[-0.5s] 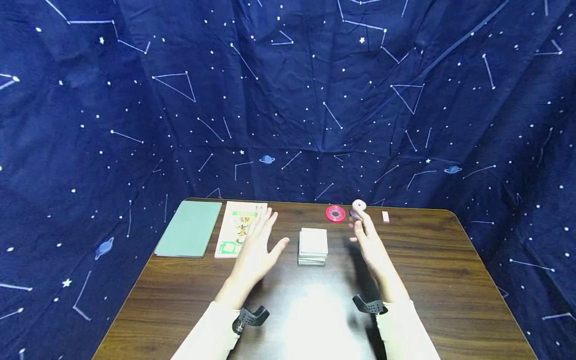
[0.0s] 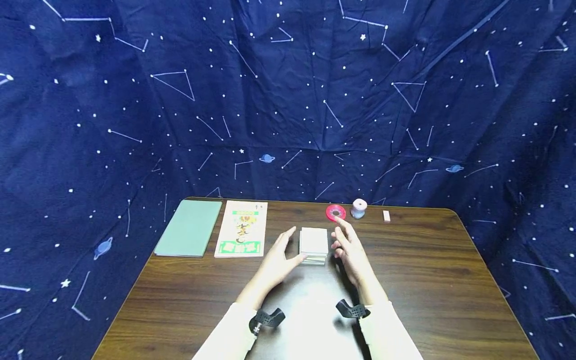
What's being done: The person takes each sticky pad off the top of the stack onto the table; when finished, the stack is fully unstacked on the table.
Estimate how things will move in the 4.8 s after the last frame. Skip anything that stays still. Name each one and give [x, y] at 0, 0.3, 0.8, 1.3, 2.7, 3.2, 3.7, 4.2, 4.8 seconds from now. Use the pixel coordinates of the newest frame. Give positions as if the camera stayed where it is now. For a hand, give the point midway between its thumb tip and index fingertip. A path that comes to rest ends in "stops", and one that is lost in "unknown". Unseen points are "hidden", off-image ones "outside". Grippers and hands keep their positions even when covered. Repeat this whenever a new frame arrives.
white square sticky pad: [313, 240] [313, 240] [314, 239] [315, 239] [346, 225] [354, 227] [351, 229] stops
right hand: [324, 221] [320, 228] [313, 235] [313, 235] [344, 223] [350, 224] [345, 228] stops

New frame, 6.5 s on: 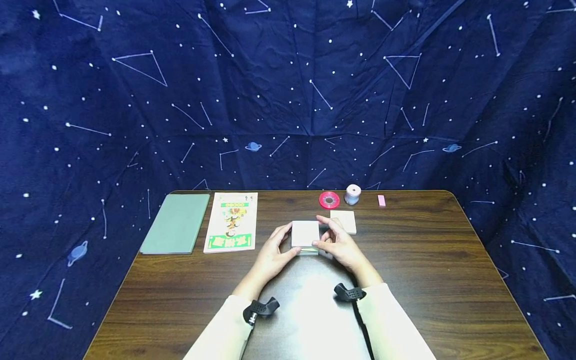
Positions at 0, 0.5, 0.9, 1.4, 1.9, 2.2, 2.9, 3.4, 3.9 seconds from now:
white square sticky pad: [305, 233] [306, 233] [307, 233] [316, 230] [347, 223] [360, 217] [379, 218] [378, 221] [376, 223]
right hand: [304, 229] [304, 231] [305, 232] [315, 226] [345, 213] [358, 210] [376, 210] [372, 213] [370, 217]

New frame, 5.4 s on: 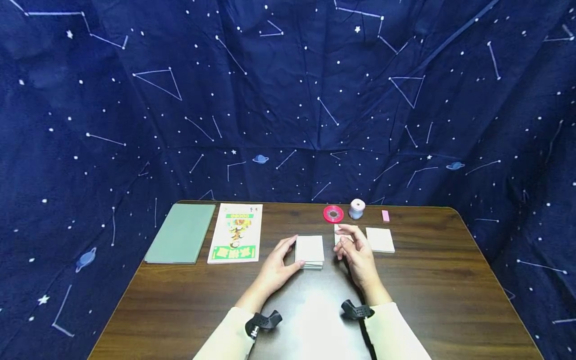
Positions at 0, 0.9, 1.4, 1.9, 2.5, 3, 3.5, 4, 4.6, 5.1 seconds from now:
white square sticky pad: [310, 248] [310, 248] [309, 248] [310, 247] [312, 247] [338, 236] [382, 229] [410, 231] [420, 237] [419, 241]
right hand: [329, 232] [309, 241] [307, 244] [308, 243] [310, 244] [339, 232] [382, 223] [411, 224] [419, 231] [415, 237]

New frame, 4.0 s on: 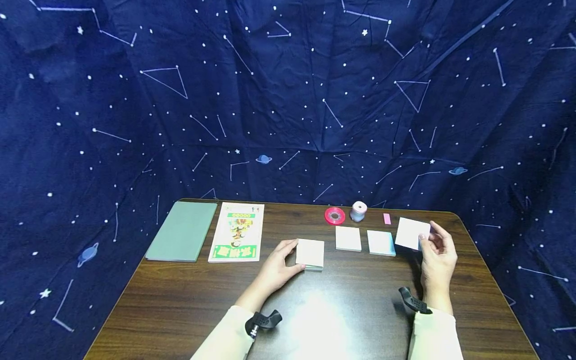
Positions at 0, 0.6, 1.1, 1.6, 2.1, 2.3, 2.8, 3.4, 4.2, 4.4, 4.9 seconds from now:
white square sticky pad: [412, 234] [422, 241] [421, 245] stops
right hand: [413, 228] [421, 235] [416, 240] [416, 242] [400, 221] [367, 219] [323, 234] [308, 246] stops

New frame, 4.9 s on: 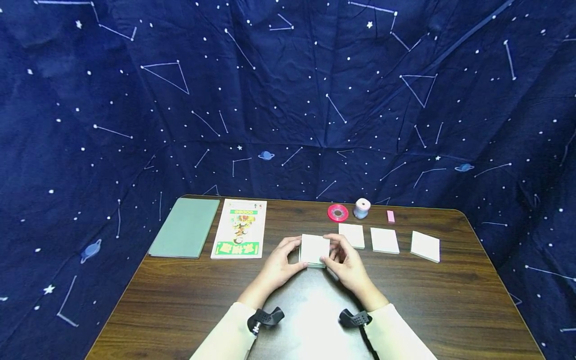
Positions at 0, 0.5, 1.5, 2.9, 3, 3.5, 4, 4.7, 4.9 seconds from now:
white square sticky pad: [315, 249] [324, 256] [357, 267] stops
right hand: [311, 247] [322, 251] [352, 258] [330, 250] [324, 247] [308, 245] [305, 252] stops

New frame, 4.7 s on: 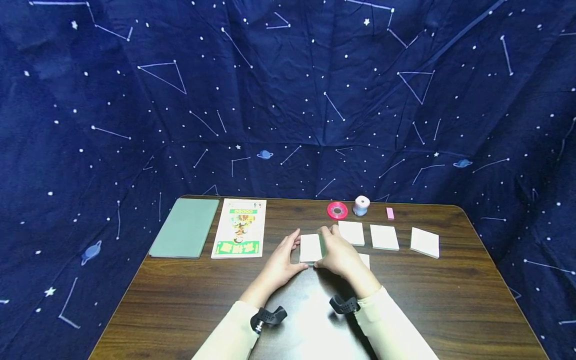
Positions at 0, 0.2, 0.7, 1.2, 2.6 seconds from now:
white square sticky pad: [312, 247] [313, 246] [322, 244] [338, 241] [394, 273]
right hand: [306, 248] [307, 247] [312, 244] [329, 242] [381, 270]

